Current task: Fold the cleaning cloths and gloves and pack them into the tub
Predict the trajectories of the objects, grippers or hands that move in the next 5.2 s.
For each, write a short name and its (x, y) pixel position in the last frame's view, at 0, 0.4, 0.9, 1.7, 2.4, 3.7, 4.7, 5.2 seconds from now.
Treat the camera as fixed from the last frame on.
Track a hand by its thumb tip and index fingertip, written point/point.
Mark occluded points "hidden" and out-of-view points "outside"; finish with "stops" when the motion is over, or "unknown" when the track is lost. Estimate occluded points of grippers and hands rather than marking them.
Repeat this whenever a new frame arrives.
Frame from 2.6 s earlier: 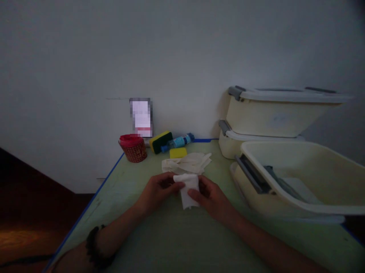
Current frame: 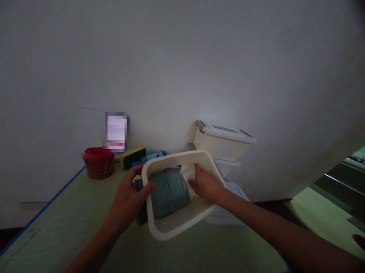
folded white cloth: (189, 183) (193, 186) (190, 183) (216, 196) hidden (239, 200) stops
open cream plastic tub: (181, 194) (183, 197) (184, 199) (206, 192) (229, 196) (237, 196) stops
left hand: (156, 181)/(149, 169) (156, 181)/(150, 170) (154, 183)/(150, 169) (177, 176)/(176, 168) (206, 172)/(203, 169) (140, 182)/(143, 180) (136, 174)/(140, 163) (141, 172)/(139, 165)
right hand: (191, 180)/(193, 168) (199, 195)/(196, 192) (198, 190)/(191, 186) (218, 196)/(215, 191) (231, 192)/(232, 194) (163, 192)/(160, 179) (158, 194)/(155, 183) (158, 192)/(157, 184)

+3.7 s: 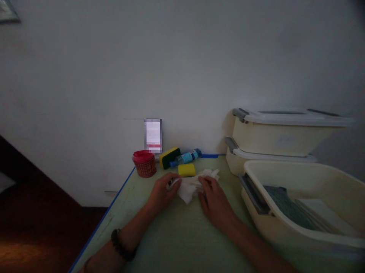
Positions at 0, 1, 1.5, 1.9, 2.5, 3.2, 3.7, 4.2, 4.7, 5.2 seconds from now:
blue plastic bottle: (186, 158) (188, 157) (186, 159) (182, 160) (189, 161) (190, 161) (181, 153) (167, 151) (180, 164) (186, 156)
white rubber glove: (186, 188) (186, 188) (187, 188) (187, 187) (187, 191) (187, 191) (184, 195) stops
white rubber glove: (208, 177) (209, 174) (210, 174) (209, 174) (209, 175) (210, 175) (220, 172) stops
left hand: (179, 181)/(181, 179) (174, 173)/(176, 162) (178, 171)/(175, 163) (171, 165)/(171, 160) (176, 171)/(178, 163) (180, 173)/(179, 166) (169, 137)/(169, 138) (152, 111)/(151, 127) (162, 108)/(160, 126) (175, 116)/(171, 127)
right hand: (203, 193)/(198, 178) (199, 194)/(193, 183) (198, 193)/(195, 183) (199, 193)/(197, 187) (202, 194)/(198, 191) (204, 194)/(200, 181) (194, 195)/(206, 168) (161, 175)/(172, 159) (172, 189)/(175, 174) (184, 172)/(186, 159)

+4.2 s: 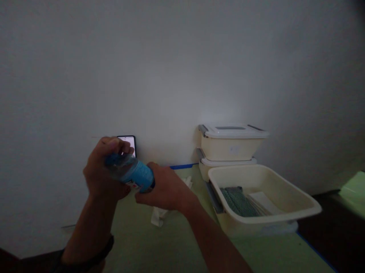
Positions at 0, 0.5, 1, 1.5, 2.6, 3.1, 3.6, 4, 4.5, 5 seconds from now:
open cream plastic tub: (259, 199) (259, 199) (259, 199) (259, 199) (259, 199) (251, 203) (183, 229) (177, 220) (177, 225) (178, 225)
blue plastic bottle: (134, 173) (148, 184) (155, 174) (158, 172) (244, 174) (244, 184) (199, 200) (191, 189) (179, 229) (184, 235)
left hand: (117, 140)/(117, 154) (126, 139)/(125, 153) (140, 142)/(136, 151) (130, 138)/(138, 156) (227, 191)/(213, 180) (211, 187)/(204, 179) (138, 200)/(141, 186) (135, 205)/(139, 188) (135, 211)/(137, 192) (133, 213)/(137, 192)
right hand: (130, 196)/(142, 178) (139, 208)/(144, 193) (154, 189)/(156, 176) (158, 184)/(157, 169) (245, 187)/(244, 173) (244, 197)/(241, 184) (185, 218)/(190, 202) (179, 204)/(180, 189) (181, 248)/(174, 227) (181, 223)/(178, 221)

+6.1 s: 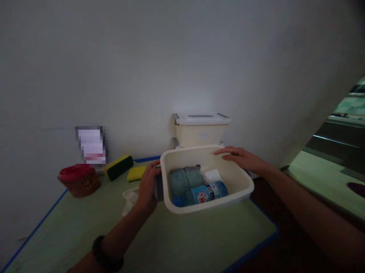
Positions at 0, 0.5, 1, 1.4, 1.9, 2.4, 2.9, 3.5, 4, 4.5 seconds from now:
open cream plastic tub: (204, 180) (212, 179) (215, 177) stops
small yellow-green sponge: (136, 174) (136, 174) (136, 174) (136, 174) (144, 176) (136, 192) (142, 193) (136, 195) (131, 198) (148, 154)
white rubber glove: (130, 201) (130, 201) (124, 197) (132, 207) (113, 190) stops
left hand: (161, 170)/(162, 163) (168, 164)/(172, 162) (145, 198)/(150, 189) (133, 187)/(133, 177) (139, 184)/(136, 173) (128, 193)/(129, 199) (130, 194)/(133, 183) (130, 202)/(132, 184) (125, 200)/(129, 183) (145, 151)/(151, 139)
right hand: (224, 156)/(215, 155) (222, 158)/(215, 156) (156, 197)/(140, 185) (149, 198)/(146, 188) (151, 198)/(145, 186) (146, 196)/(149, 176) (142, 203)/(145, 187) (139, 206)/(147, 186) (139, 220)/(131, 191) (157, 162)/(150, 141)

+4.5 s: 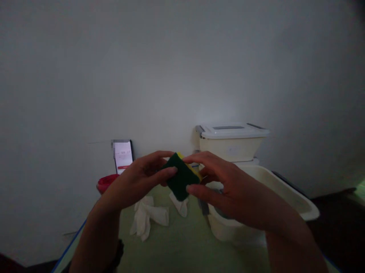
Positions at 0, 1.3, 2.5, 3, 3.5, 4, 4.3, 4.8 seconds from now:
open cream plastic tub: (259, 205) (242, 209) (179, 231) (178, 224) (180, 220) (198, 213) (243, 196) (251, 199)
small yellow-green sponge: (182, 177) (217, 168) (175, 199) (171, 202) stops
left hand: (176, 170)/(180, 157) (209, 181)/(208, 175) (149, 209)/(148, 189) (149, 206)/(149, 188) (147, 204)/(147, 184) (155, 199)/(156, 185) (198, 182)/(196, 173) (198, 170)/(202, 173)
right hand: (191, 187)/(182, 162) (225, 170)/(221, 156) (166, 207)/(170, 208) (166, 205)/(174, 209) (205, 179)/(203, 172) (232, 171)/(228, 168) (272, 168)/(265, 166) (260, 169)/(255, 162)

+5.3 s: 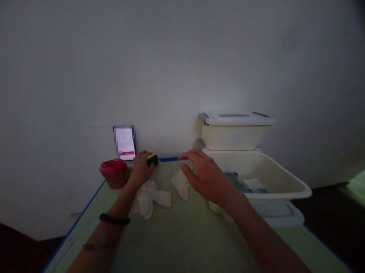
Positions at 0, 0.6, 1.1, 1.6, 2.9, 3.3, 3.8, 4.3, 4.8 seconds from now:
large yellow-green sponge: (151, 160) (157, 155) (174, 155) (179, 162) (168, 160) (167, 149) (178, 150) (190, 160) (236, 152)
left hand: (153, 163)/(155, 154) (150, 159)/(154, 143) (170, 181)/(167, 144) (172, 191)/(172, 150) (162, 163)/(162, 152) (161, 144)/(156, 140) (166, 166)/(167, 148) (186, 159)/(184, 147) (206, 152)/(199, 149)
right hand: (185, 164)/(180, 161) (168, 168)/(170, 150) (188, 142)/(184, 135) (184, 184)/(182, 147) (176, 160)/(175, 146) (184, 155)/(180, 130) (193, 159)/(185, 130) (199, 167)/(191, 137) (247, 166)/(242, 141)

